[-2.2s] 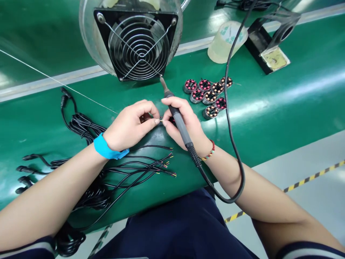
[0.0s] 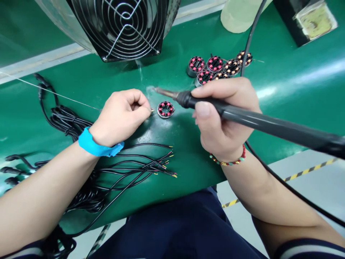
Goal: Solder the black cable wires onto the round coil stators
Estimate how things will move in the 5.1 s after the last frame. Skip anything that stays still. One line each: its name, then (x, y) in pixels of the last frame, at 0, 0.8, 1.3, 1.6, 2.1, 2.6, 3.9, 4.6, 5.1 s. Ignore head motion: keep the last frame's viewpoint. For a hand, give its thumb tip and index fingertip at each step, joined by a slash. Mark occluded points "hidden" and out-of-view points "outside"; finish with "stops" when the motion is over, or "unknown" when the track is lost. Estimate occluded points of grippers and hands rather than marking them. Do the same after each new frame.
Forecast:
soldering iron: (243, 117) (180, 114) (181, 115) (184, 114) (206, 110) (249, 127) (180, 119) (175, 116) (175, 120)
bundled black cable: (67, 120) (59, 122) (55, 124) (54, 125) (60, 123) (64, 123) (64, 123) (54, 121) (60, 122)
thin silver solder wire: (57, 94) (32, 89) (22, 81) (20, 62) (37, 82) (46, 89) (36, 84) (19, 90) (41, 97)
left hand: (145, 110)/(148, 114) (146, 110)/(148, 113) (150, 107)/(148, 109) (151, 112)/(153, 116) (147, 117)/(148, 119) (145, 116)/(148, 117) (145, 114)/(148, 116) (145, 108)/(144, 112) (153, 106)/(152, 115)
right hand: (199, 105)/(189, 97) (164, 111)/(151, 87) (162, 113)/(153, 91) (160, 114)/(155, 87) (179, 102)/(171, 85) (189, 123)/(183, 118) (163, 110)/(151, 98) (163, 115)/(153, 92) (164, 113)/(153, 95)

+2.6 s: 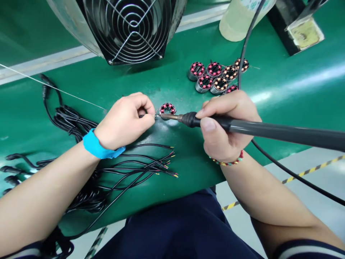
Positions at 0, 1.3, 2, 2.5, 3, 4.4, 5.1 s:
soldering iron: (248, 128) (183, 120) (177, 117) (177, 121) (187, 116) (192, 113) (191, 110)
round pink coil stator: (168, 111) (166, 111) (167, 113) (171, 113) (167, 116) (181, 108) (181, 102)
bundled black cable: (72, 122) (71, 122) (62, 120) (68, 121) (65, 125) (69, 123) (84, 132)
thin silver solder wire: (57, 89) (47, 84) (31, 90) (51, 97) outside hidden outside
left hand: (148, 117)/(151, 118) (148, 115)/(151, 117) (148, 109)/(147, 113) (156, 107)/(154, 117) (154, 106)/(152, 113) (0, 102)/(34, 108) (69, 135)/(76, 131)
right hand: (192, 124)/(185, 119) (166, 111)/(156, 99) (166, 116)/(157, 94) (167, 114)/(156, 97) (173, 111)/(166, 89) (175, 108)/(177, 87) (172, 103)/(176, 86)

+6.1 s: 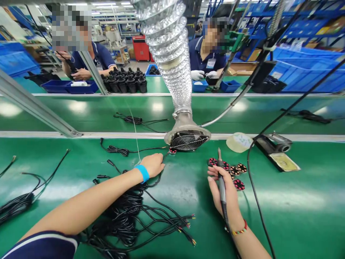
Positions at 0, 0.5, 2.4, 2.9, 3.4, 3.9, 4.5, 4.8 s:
soldering iron: (222, 187) (228, 194) (219, 183) (218, 193) (260, 203) (220, 183) (201, 187) (201, 191)
round pink coil stator: (219, 172) (219, 172) (219, 172) (219, 172) (219, 172) (212, 175) (191, 183) (192, 186)
bundled black cable: (135, 180) (135, 180) (135, 180) (135, 180) (132, 177) (139, 169) stops
thin silver solder wire: (135, 133) (132, 118) (36, 149) (75, 147) (130, 123) (128, 135) (135, 140) (141, 150)
left hand: (162, 164)/(159, 163) (154, 153)/(155, 153) (85, 155)/(79, 154) (111, 155)/(112, 154) (178, 186)/(178, 188) (186, 180)/(185, 182) (189, 183)/(184, 187) (187, 172)/(183, 176)
right hand: (209, 176)/(210, 168) (216, 181)/(214, 172) (204, 179)/(206, 170) (205, 182)/(204, 174) (241, 187)/(235, 177) (215, 181)/(209, 170) (189, 189)/(192, 173) (191, 189)/(191, 176)

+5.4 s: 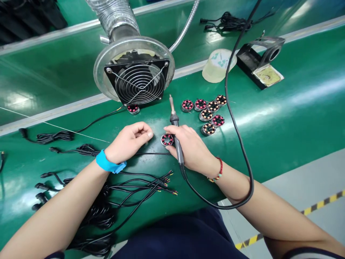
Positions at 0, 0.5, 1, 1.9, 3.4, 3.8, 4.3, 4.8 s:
soldering iron: (177, 142) (194, 137) (193, 140) (186, 144) (213, 154) (214, 152) (213, 152) (186, 149)
thin silver solder wire: (57, 127) (67, 126) (70, 125) (67, 126) (81, 129) (86, 131) (88, 132) (83, 131)
left hand: (155, 135)/(151, 140) (159, 147)/(157, 147) (159, 150)/(162, 155) (162, 141)/(163, 133) (156, 137)/(154, 140) stops
right hand: (168, 144)/(163, 130) (180, 134)/(178, 117) (174, 140)/(177, 121) (166, 146)/(170, 127) (181, 140)/(180, 138) (183, 141)/(183, 145) (185, 140)/(183, 143) (168, 137)/(162, 124)

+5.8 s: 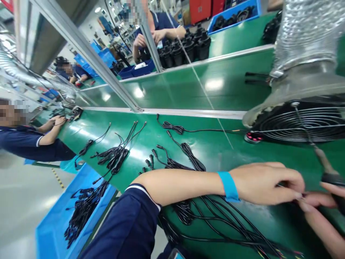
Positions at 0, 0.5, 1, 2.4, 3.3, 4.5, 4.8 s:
soldering iron: hidden hidden hidden (344, 224) hidden outside outside
round pink coil stator: hidden hidden hidden hidden outside (344, 211) (329, 207)
bundled black cable: (191, 155) (191, 155) (189, 154) (213, 161) (220, 163) (216, 162) (214, 161)
thin silver solder wire: (208, 97) (227, 109) (200, 95) (226, 129) (231, 138) (227, 137) (227, 131)
left hand: (293, 194)/(295, 198) (289, 193)/(288, 209) (277, 184)/(278, 188) (286, 189)/(283, 190) (288, 190)/(285, 192) (288, 189)/(285, 191) (294, 191)/(290, 191)

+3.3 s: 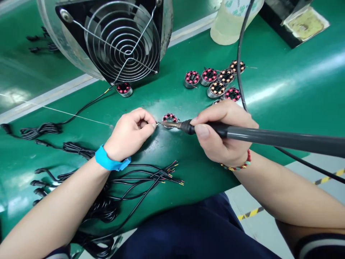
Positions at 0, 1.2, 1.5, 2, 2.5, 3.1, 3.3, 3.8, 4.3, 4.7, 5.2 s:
soldering iron: (243, 135) (189, 134) (180, 131) (181, 132) (185, 128) (187, 129) (185, 127) (182, 134) (178, 136) (206, 134) (239, 133)
bundled black cable: (78, 150) (76, 151) (71, 152) (68, 155) (71, 154) (70, 155) (74, 154) (74, 152) (73, 153) (76, 152) (81, 149)
thin silver solder wire: (59, 111) (56, 112) (43, 104) (23, 105) (31, 98) (27, 87) (39, 98) (50, 106) (50, 108) (57, 111) (69, 112)
right hand: (198, 124)/(189, 127) (168, 121)/(158, 110) (165, 122)/(155, 109) (165, 124)/(154, 111) (166, 127)/(158, 107) (167, 125)/(158, 106) (168, 125)/(157, 106) (167, 128)/(153, 114) (162, 124)/(152, 113) (175, 120)/(165, 105) (197, 124)/(189, 130)

